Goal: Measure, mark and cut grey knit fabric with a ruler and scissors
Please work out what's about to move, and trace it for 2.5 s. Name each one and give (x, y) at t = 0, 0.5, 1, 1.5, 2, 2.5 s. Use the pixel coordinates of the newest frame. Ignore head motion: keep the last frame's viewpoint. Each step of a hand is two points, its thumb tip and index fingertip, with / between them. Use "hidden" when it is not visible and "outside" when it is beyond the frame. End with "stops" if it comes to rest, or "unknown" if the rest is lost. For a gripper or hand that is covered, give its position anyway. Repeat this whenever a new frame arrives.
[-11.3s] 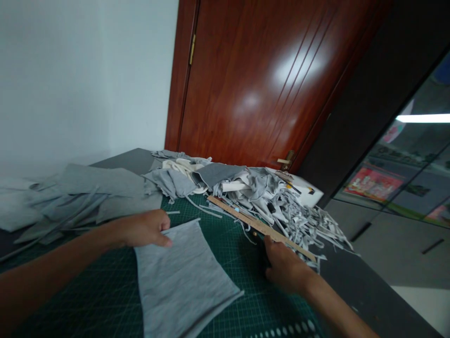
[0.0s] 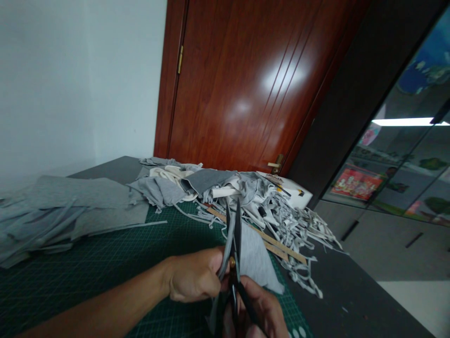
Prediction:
grey knit fabric piece: (252, 258) (252, 257) (253, 256) (228, 254) (217, 221) (210, 230)
black scissors: hidden hidden (233, 263) (248, 246) (258, 243) (255, 218)
thin grey fabric strip: (224, 265) (225, 265) (221, 267) (197, 279) (218, 253) (196, 259)
left hand: (234, 322)/(261, 306) (237, 324)/(238, 303) (225, 317)/(249, 277) (222, 254)/(229, 246) (227, 225)/(233, 213) (204, 225)/(214, 220)

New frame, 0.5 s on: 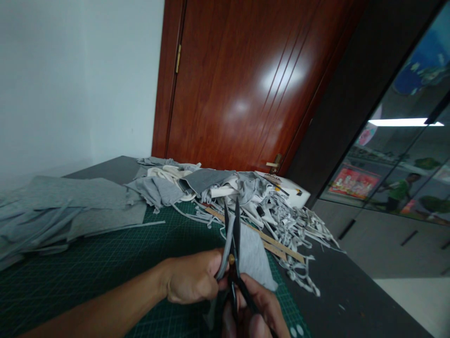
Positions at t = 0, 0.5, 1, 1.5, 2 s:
grey knit fabric piece: (250, 256) (251, 255) (227, 253) (216, 221) (208, 230)
black scissors: hidden (231, 263) (246, 246) (256, 242) (253, 218)
thin grey fabric strip: (223, 265) (220, 267) (195, 279) (216, 253) (194, 259)
left hand: (234, 323)/(236, 303) (223, 316)/(247, 276) (220, 254)/(227, 246) (226, 225)/(231, 213) (202, 225)/(212, 220)

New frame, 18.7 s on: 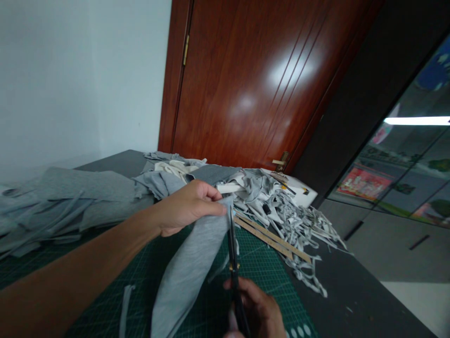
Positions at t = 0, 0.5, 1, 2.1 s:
left hand: (235, 218)/(224, 217) (235, 215)/(223, 213) (233, 207)/(216, 215) unknown

